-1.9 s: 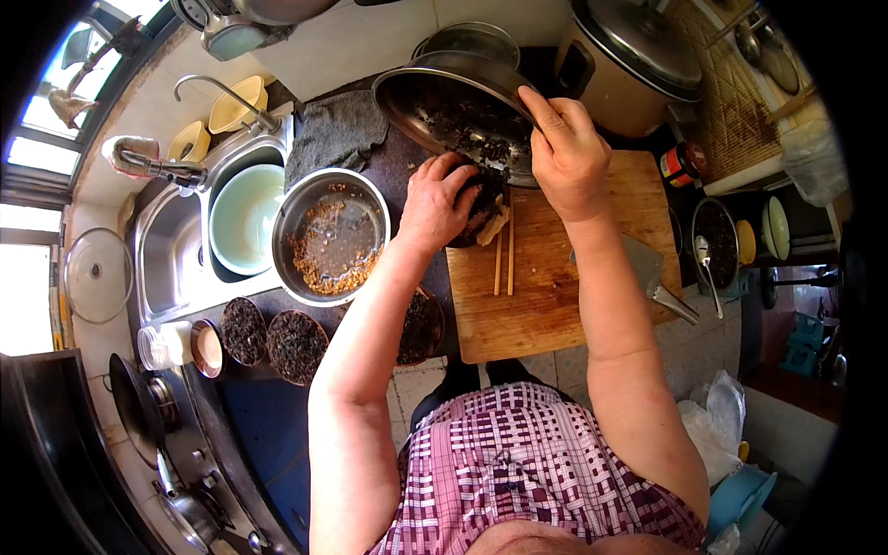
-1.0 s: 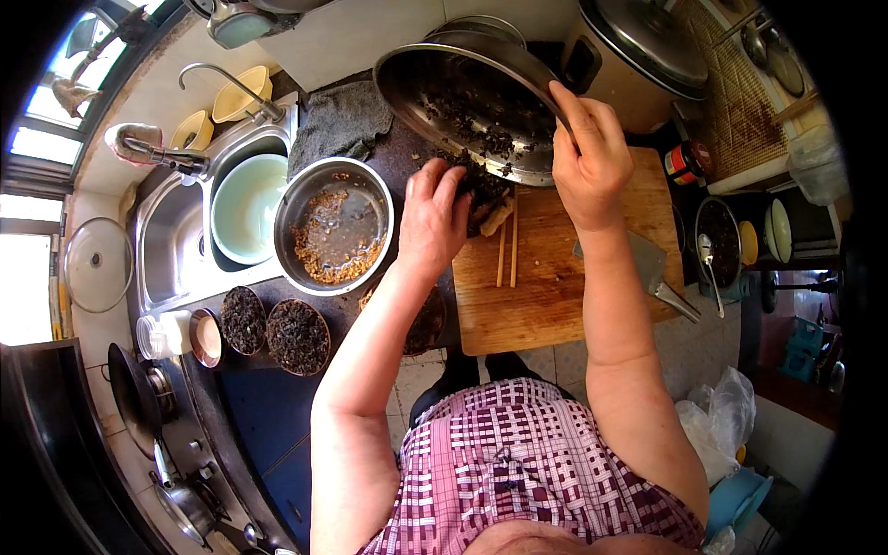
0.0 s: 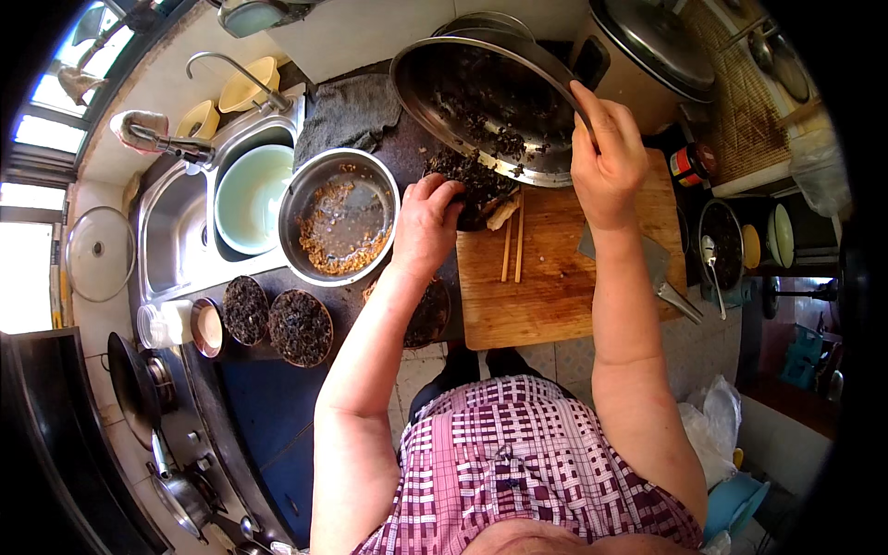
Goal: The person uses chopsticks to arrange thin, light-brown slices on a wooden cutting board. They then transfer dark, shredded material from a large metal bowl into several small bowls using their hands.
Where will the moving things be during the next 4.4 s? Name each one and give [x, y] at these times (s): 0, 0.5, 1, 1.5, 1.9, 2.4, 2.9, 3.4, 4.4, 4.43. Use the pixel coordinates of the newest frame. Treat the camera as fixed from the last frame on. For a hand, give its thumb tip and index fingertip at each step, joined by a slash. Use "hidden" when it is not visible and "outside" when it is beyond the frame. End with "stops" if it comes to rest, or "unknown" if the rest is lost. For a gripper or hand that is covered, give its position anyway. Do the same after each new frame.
large metal bowl: [486, 108] [483, 113] [476, 113] [480, 111] [485, 103] [483, 92] [500, 77] [480, 76] [471, 94] [466, 98]
dark shredded vegetables: [491, 133] [489, 138] [488, 138] [488, 137] [490, 134] [484, 124] [480, 115] [459, 115] [475, 138] [475, 140]
left hand: [455, 208]/[459, 187] [465, 218]/[480, 200] [478, 221]/[494, 200] [495, 218]/[505, 203] [492, 209]/[502, 197] [522, 119]/[549, 98] [476, 121]/[481, 100] [529, 140]/[543, 123] [473, 146]/[468, 118] [474, 148]/[468, 120]
right hand: [580, 119]/[572, 84] [579, 126]/[571, 90] [572, 125]/[563, 87] [574, 122]/[566, 86] [581, 111]/[576, 78] [583, 86]/[582, 57] [599, 85]/[605, 59] [578, 75]/[587, 51] [564, 92]/[557, 60] [562, 96]/[553, 62]

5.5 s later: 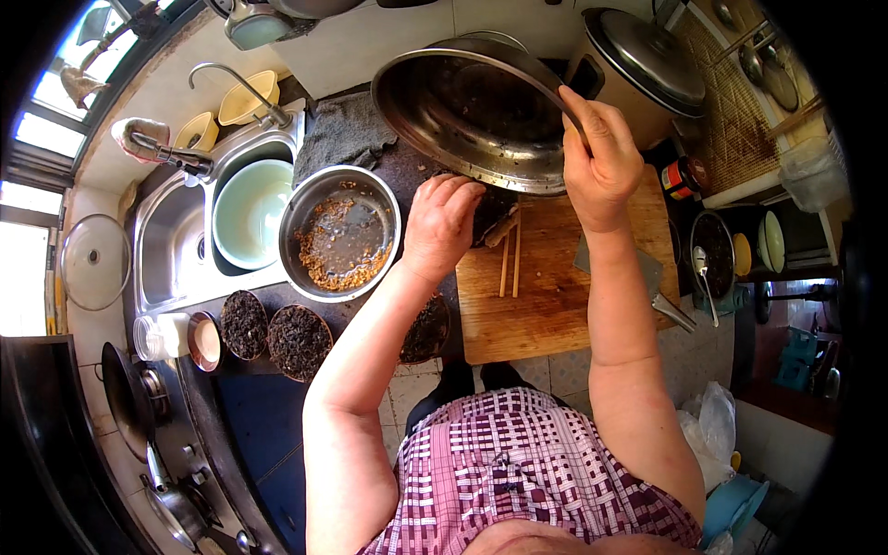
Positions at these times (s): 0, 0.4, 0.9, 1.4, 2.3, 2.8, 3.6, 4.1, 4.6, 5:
large metal bowl: [476, 118] [476, 122] [598, 119] [633, 208] [628, 200] stops
pair of wooden chopsticks: [511, 247] [511, 247] [511, 247] [511, 247] [511, 247] [511, 247] [506, 230] [502, 230] [556, 233] [631, 275]
dark shredded vegetables: [487, 208] [486, 211] [475, 203] [475, 203] [475, 203] [475, 203] [475, 203] [475, 203] [475, 203] [478, 184]
left hand: [476, 200]/[481, 187] [468, 204]/[482, 175] [442, 195]/[447, 183] [447, 178]/[433, 159] [494, 171]/[483, 159] [496, 187]/[488, 164] [422, 193]/[418, 180] [417, 189]/[417, 177] [445, 198]/[440, 184] [491, 228]/[501, 205]
right hand: [566, 122]/[560, 89] [570, 129]/[564, 94] [684, 150]/[692, 134] [681, 232]/[685, 221] [675, 223]/[669, 226] [693, 245]/[695, 235] [517, 271]/[516, 266] [516, 271]/[514, 265] [577, 254]/[575, 246] [630, 291]/[631, 287]

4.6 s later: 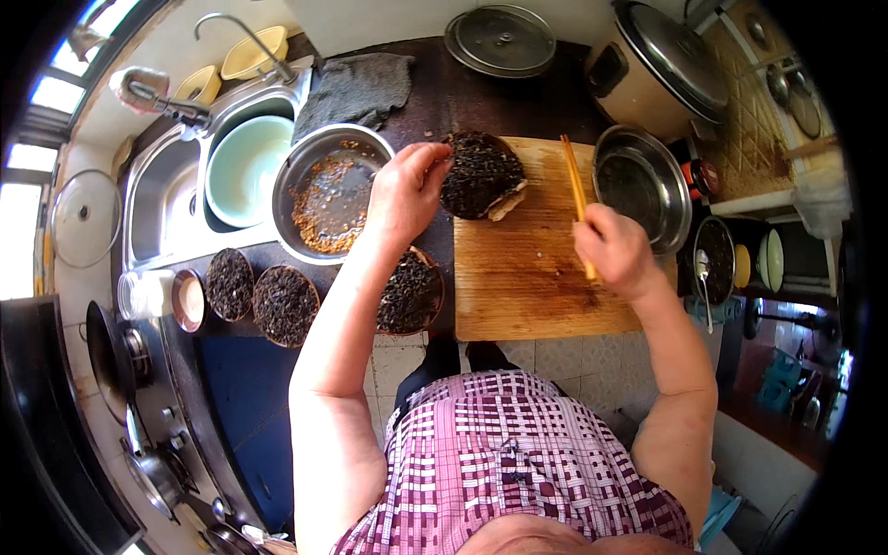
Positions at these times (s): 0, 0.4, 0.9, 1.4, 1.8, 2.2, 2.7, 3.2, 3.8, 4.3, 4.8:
pair of wooden chopsticks: [579, 205] [619, 265] [603, 266] [601, 260] [590, 256] [613, 262] [583, 254] [608, 210] [603, 226] [636, 230] [630, 252]
dark shredded vegetables: [479, 173] [484, 155] [444, 155] [489, 181] [482, 180] [483, 179] [483, 171] [468, 150] [465, 152] [471, 148] [464, 173]
light-brown meat slice: [506, 203] [506, 203] [506, 203] [506, 203] [506, 203] [506, 203] [502, 198] hidden hidden [492, 209] [483, 204]
left hand: [450, 165]/[447, 150] [494, 201]/[507, 178] [497, 176]/[512, 165] [492, 172]/[506, 164] [483, 177]/[497, 165] [482, 180]/[495, 166] [484, 182]/[499, 167] [499, 204]/[510, 192] [490, 203]/[505, 195] [491, 193]/[515, 181] [511, 251]/[523, 224]
right hand: [582, 238]/[581, 229] [633, 282]/[635, 278] [599, 279]/[606, 274] [597, 277]/[604, 271] [583, 274]/[596, 265] [613, 276]/[621, 270] [572, 266]/[584, 258] [616, 202]/[609, 202] [597, 228]/[600, 226] [654, 239]/[650, 234] [654, 257]/[644, 254]

